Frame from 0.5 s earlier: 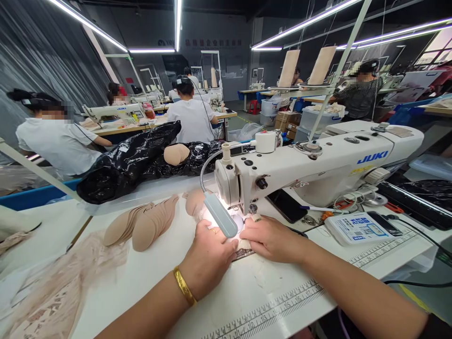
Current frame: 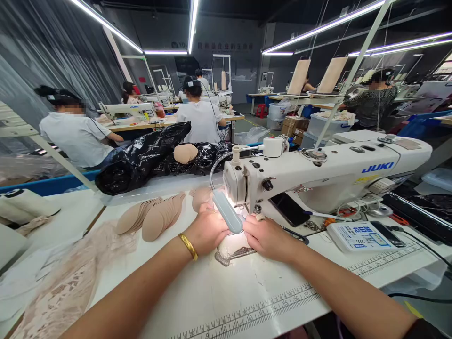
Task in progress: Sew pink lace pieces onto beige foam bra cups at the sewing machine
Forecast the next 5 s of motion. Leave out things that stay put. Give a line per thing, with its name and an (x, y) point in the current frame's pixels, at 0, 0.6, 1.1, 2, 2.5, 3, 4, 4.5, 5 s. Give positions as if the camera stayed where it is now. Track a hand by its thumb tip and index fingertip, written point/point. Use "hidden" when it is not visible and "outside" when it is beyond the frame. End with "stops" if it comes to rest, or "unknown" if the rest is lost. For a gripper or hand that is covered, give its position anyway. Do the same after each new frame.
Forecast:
pink lace-covered bra cup: (227, 235) (218, 214) (218, 214) hidden hidden hidden hidden hidden hidden
pink lace piece: hidden hidden (102, 324) outside (208, 334) (209, 323) (209, 305) (192, 233) (216, 237)
beige foam bra cup: hidden hidden hidden hidden hidden hidden (202, 308) (193, 238) (217, 240)
left hand: (227, 226)/(228, 234) (132, 321)/(141, 289) outside/(102, 325) (195, 308)/outside (191, 293)/(176, 322) (202, 197)/(206, 194) (206, 275)/(202, 259) (184, 263)/(187, 268) (223, 245)/(219, 255)
right hand: (252, 233)/(253, 239) (249, 239)/(242, 237) (231, 290)/(217, 289) (200, 317)/(198, 312) (215, 313)/(222, 290) (219, 256)/(220, 244) (219, 270)/(218, 252) (218, 260)/(204, 256) (241, 242)/(238, 251)

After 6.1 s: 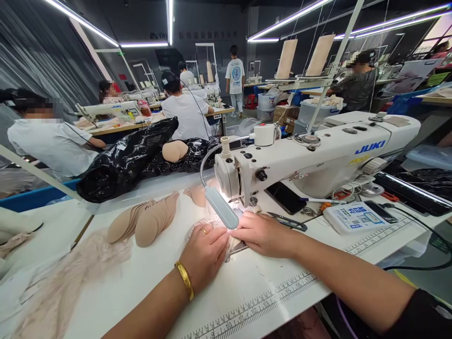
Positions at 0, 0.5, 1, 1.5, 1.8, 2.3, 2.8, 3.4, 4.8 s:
pink lace piece: (214, 235) (221, 228) (223, 228) (221, 225) (211, 220) (188, 306) (202, 338) (211, 322) (249, 337)
beige foam bra cup: (215, 238) (222, 230) (224, 230) (222, 227) (211, 223) (196, 309) outside (216, 324) hidden
left hand: (226, 242)/(233, 239) (228, 228)/(230, 231) (227, 225)/(232, 230) (223, 221)/(223, 227) (210, 226)/(218, 226) outside/(188, 336) outside/(215, 292) (175, 294)/(194, 280) unknown
right hand: (242, 235)/(233, 238) (248, 230)/(244, 234) (251, 229)/(247, 235) (250, 228)/(249, 233) (238, 234)/(235, 236) (215, 279)/(215, 254) (228, 337)/(214, 285) (231, 332)/(235, 257) (251, 280)/(236, 262)

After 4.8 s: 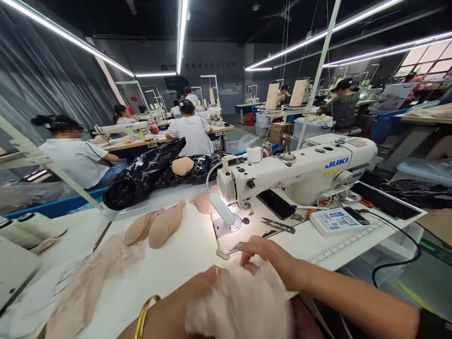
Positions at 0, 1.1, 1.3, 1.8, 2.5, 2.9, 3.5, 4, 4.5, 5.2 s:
pink lace piece: (244, 303) (257, 252) (258, 252) (253, 251) (240, 246) (239, 245) (238, 239) (230, 237) (230, 232) (233, 232)
right hand: (246, 264)/(234, 250) (249, 225)/(239, 228) (250, 225)/(240, 229) (249, 225)/(241, 228) (248, 230)/(247, 239) (251, 228)/(247, 235) (248, 219)/(245, 224) (237, 242)/(235, 238) (247, 225)/(247, 229) (246, 225)/(240, 228)

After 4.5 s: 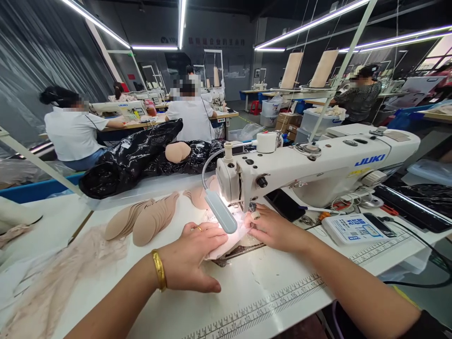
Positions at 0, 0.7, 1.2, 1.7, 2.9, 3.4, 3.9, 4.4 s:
left hand: (221, 287)/(231, 249) (216, 246)/(231, 245) (210, 241)/(225, 245) (207, 240)/(225, 243) (208, 242)/(223, 244) (212, 242)/(223, 242) (230, 259)/(232, 258) (226, 241)/(228, 242)
right hand: (248, 229)/(248, 234) (246, 227)/(239, 230) (246, 227)/(237, 227) (246, 226)/(243, 230) (249, 220)/(246, 223) (249, 221)/(244, 223) (248, 243)/(248, 252) (245, 232)/(250, 240)

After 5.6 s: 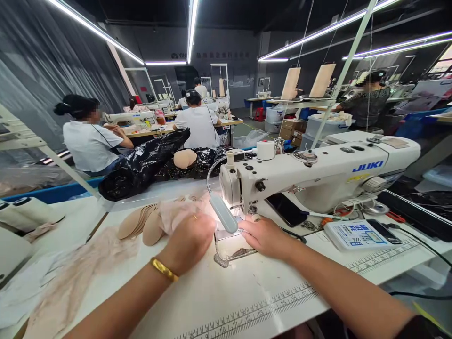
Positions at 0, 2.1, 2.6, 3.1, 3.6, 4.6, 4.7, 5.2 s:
black thread snips: (293, 235) (293, 235) (293, 235) (275, 257) (242, 295) (305, 249) stops
bundle of pink lace pieces: hidden (111, 255) (167, 290) (183, 312) (200, 336) (89, 288) stops
pink lace piece: hidden hidden hidden hidden hidden (196, 287) (198, 286) outside
left hand: (211, 225)/(211, 237) (44, 326)/(65, 306) outside/(101, 306) unknown

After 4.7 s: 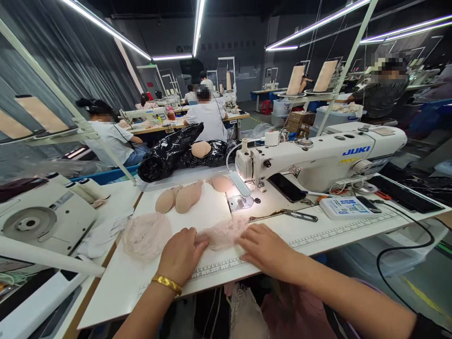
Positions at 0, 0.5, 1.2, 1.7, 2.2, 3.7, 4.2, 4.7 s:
pink lace piece: (222, 234) (233, 257) (228, 250) (232, 240) (231, 240) (209, 211) (214, 212) (214, 212)
beige foam bra cup: hidden hidden (187, 197) (187, 197) (192, 203) (218, 216) (223, 217) (222, 216)
left hand: (205, 238)/(197, 245) (223, 245)/(229, 231) (218, 229)/(207, 236) (172, 198)/(172, 196) (187, 198)/(183, 199) (227, 219)/(230, 224) (237, 214)/(236, 220) (238, 215)/(243, 214)
right hand: (243, 260)/(239, 248) (232, 257)/(223, 229) (237, 227)/(239, 233) (234, 211)/(239, 219) (237, 205)/(236, 216) (243, 215)/(241, 221) (253, 212)/(247, 218) (253, 213)/(246, 219)

